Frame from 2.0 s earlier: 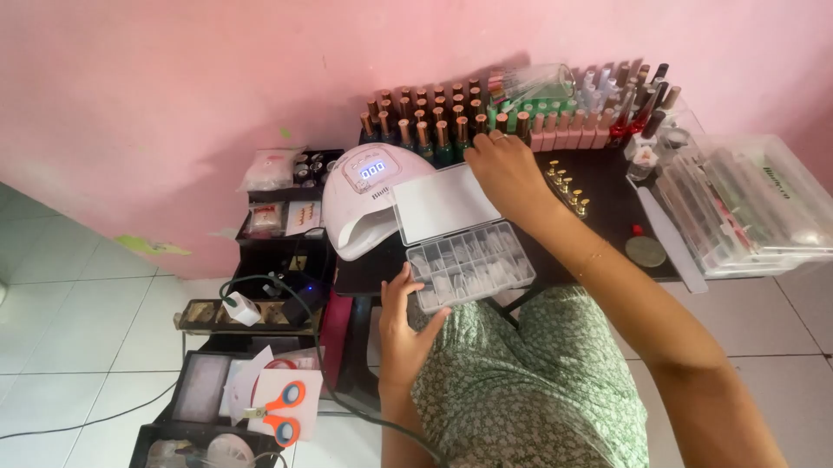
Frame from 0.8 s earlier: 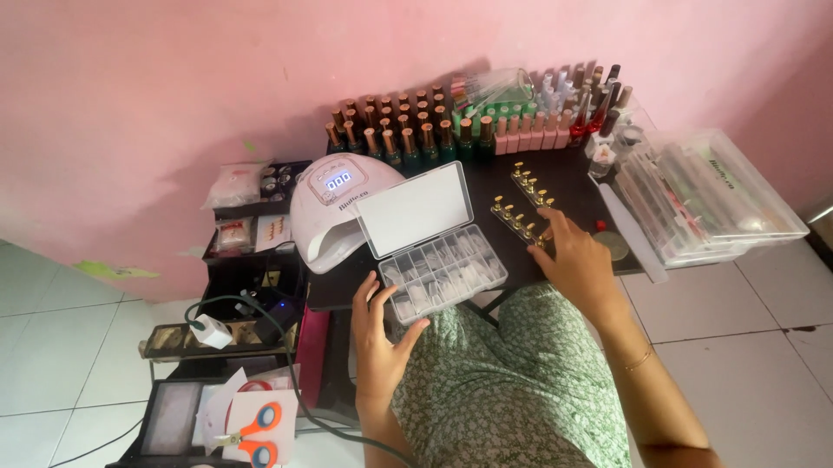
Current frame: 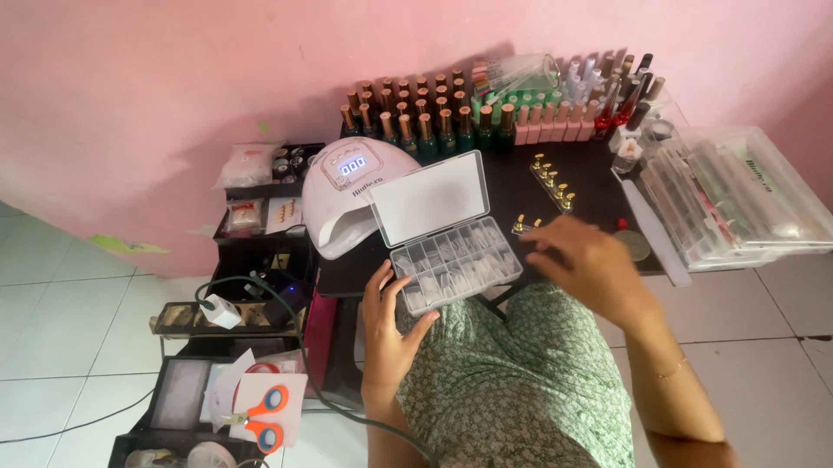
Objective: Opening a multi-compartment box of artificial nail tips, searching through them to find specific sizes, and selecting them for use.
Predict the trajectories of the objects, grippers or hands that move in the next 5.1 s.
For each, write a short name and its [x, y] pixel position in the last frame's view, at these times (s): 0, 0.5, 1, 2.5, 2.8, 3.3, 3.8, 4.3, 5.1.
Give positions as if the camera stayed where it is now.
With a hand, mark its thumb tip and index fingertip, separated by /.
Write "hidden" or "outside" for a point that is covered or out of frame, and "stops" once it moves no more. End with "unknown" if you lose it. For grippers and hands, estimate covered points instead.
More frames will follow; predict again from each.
clear artificial nail tip: hidden hidden hidden hidden hidden [452, 323] [466, 333] [476, 341] [479, 338]
left hand: [436, 312]/[412, 281] [436, 311]/[412, 280] [435, 311]/[413, 280] [435, 312]/[413, 281] [428, 312]/[410, 286] [447, 331]/[458, 322] [465, 333]/[467, 334] [465, 339]/[462, 313] [479, 347]/[475, 320]
right hand: [530, 258]/[521, 238] [444, 276]/[454, 280] [459, 261]/[480, 276] [459, 263]/[463, 277] [455, 272]/[457, 282] [454, 331]/[456, 329] [472, 339]/[472, 333] [485, 340]/[487, 345] [474, 343]/[492, 353]

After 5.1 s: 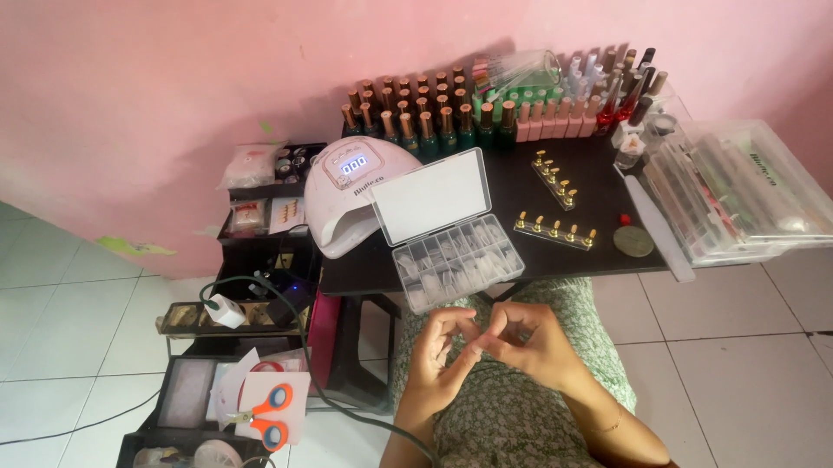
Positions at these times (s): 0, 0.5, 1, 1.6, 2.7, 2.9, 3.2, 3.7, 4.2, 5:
clear artificial nail tip: [480, 335] [481, 335] [479, 334] [482, 339] [476, 335] [473, 334] [474, 331] [540, 250] [519, 225] [519, 225]
left hand: [480, 344]/[476, 318] [483, 343]/[479, 344] [480, 343]/[464, 354] [482, 345]/[469, 342] [477, 340]/[481, 346] [477, 337]/[481, 346] [476, 336]/[480, 343] [461, 310]/[456, 294] [468, 310]/[467, 294] [468, 310]/[467, 294]
right hand: [475, 341]/[493, 350] [480, 339]/[496, 351] [482, 340]/[482, 347] [482, 345]/[486, 348] [482, 340]/[484, 328] [474, 350]/[483, 329] [475, 348]/[479, 326] [536, 259]/[544, 244] [520, 220]/[527, 209] [518, 223]/[527, 213]

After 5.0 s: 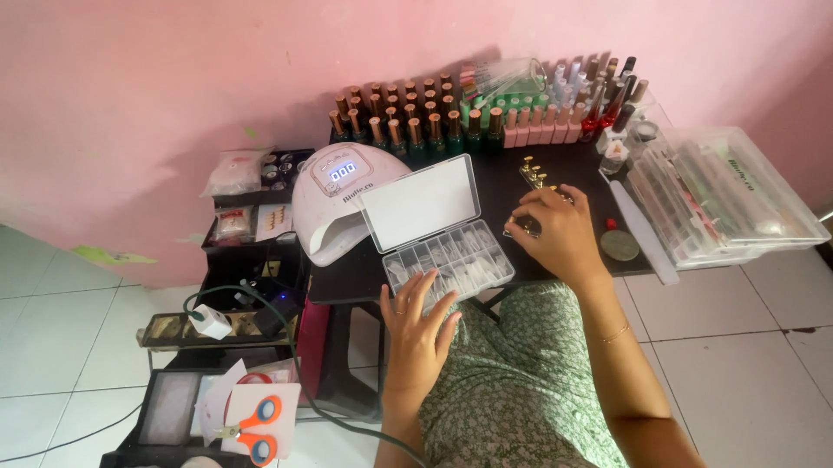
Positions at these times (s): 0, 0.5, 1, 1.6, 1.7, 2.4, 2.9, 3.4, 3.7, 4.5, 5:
nail stand with five gold posts: [536, 175] [536, 175] [536, 175] [536, 175] [536, 175] [536, 175] [536, 175] [536, 175] [536, 175] [539, 190] [555, 195]
left hand: [459, 313]/[458, 297] [455, 310]/[443, 282] [448, 310]/[434, 282] [443, 321]/[446, 326] [446, 325]/[446, 331] [452, 328]/[446, 340] [450, 330]/[451, 339] [449, 330]/[452, 343] [442, 327]/[446, 338] [429, 318]/[435, 327] [436, 318]/[442, 328]
right hand: [507, 225]/[515, 216] [449, 273]/[453, 271] [447, 268]/[453, 275] [445, 316]/[446, 319] [445, 328]/[448, 326] [447, 331]/[450, 334] [452, 324]/[454, 329] [449, 344]/[453, 320] [467, 319]/[463, 298] [563, 195]/[539, 157] [489, 231]/[485, 234]

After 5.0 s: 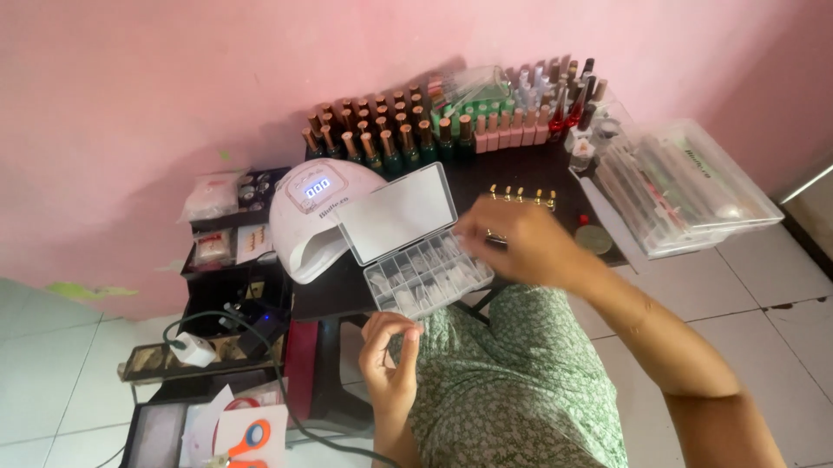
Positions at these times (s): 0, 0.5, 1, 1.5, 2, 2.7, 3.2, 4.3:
clear artificial nail tip: [413, 333] [407, 334] [488, 180] [494, 184] stops
left hand: [415, 327]/[422, 337] [408, 331]/[414, 342] [387, 312]/[386, 303] [383, 307]/[383, 298] [384, 308]/[382, 300] [383, 309]/[382, 300] [388, 310]/[390, 307] [372, 311]/[375, 307]
right hand: [460, 238]/[457, 240] [415, 336]/[414, 323] [486, 181]/[493, 174] [492, 187]/[501, 181] [491, 188]/[499, 186] [492, 170]/[496, 168] [453, 257]/[444, 258] [483, 259]/[497, 272]

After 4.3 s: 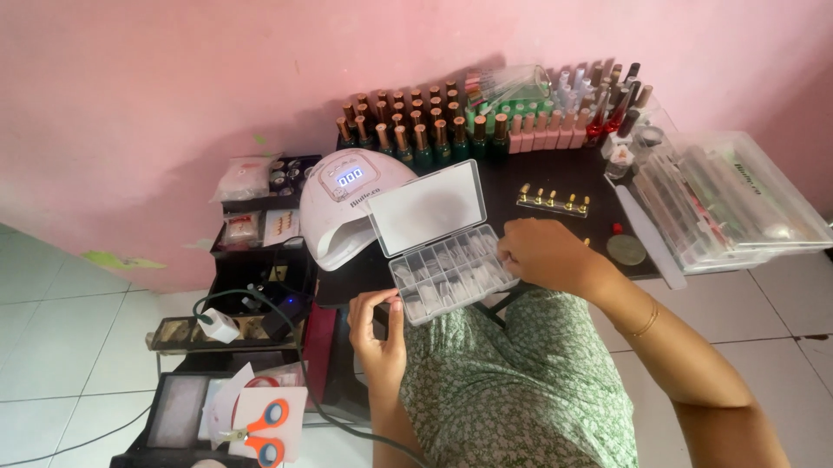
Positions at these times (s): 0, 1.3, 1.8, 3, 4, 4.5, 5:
left hand: [397, 301]/[400, 297] [401, 304]/[399, 297] [401, 303]/[400, 297] [400, 306]/[400, 299] [403, 305]/[403, 299] [403, 306]/[403, 300] [449, 321]/[449, 296]
right hand: [510, 258]/[523, 273] [443, 250]/[458, 261] [446, 251]/[457, 261] [492, 253]/[507, 265] [505, 258]/[508, 265] [504, 248]/[507, 261] [494, 252]/[493, 259]

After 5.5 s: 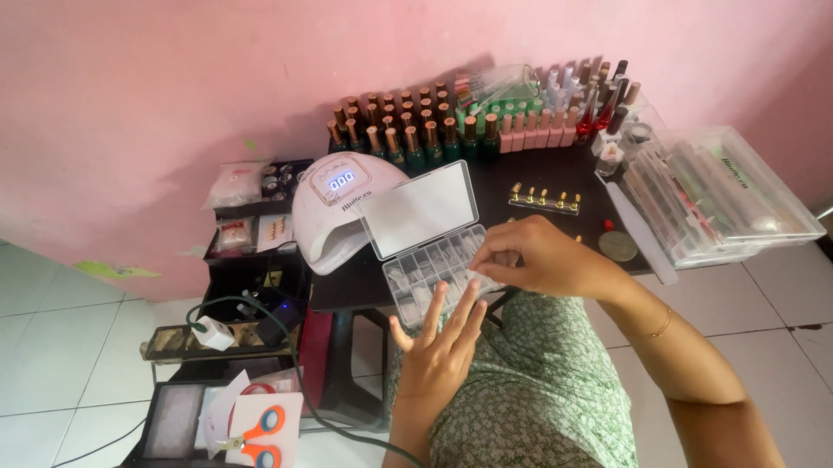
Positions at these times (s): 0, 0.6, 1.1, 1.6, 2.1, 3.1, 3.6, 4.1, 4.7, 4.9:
clear artificial nail tip: [471, 273] [472, 279] [494, 249] hidden hidden hidden hidden hidden hidden hidden
left hand: [477, 324]/[487, 300] [480, 324]/[488, 300] [455, 318]/[454, 293] [414, 310]/[418, 292] [416, 309]/[415, 289] [416, 311]/[414, 291] [416, 311]/[414, 292] [417, 313]/[413, 290] [421, 313]/[420, 296] [425, 315]/[426, 296]
right hand: [480, 271]/[471, 274] [476, 279]/[469, 284] [497, 251]/[498, 263] [502, 252]/[512, 268] [441, 248]/[453, 257] [426, 257]/[431, 267] [442, 248]/[453, 260] [437, 244]/[450, 256] [438, 250]/[447, 262] [434, 245]/[443, 254]

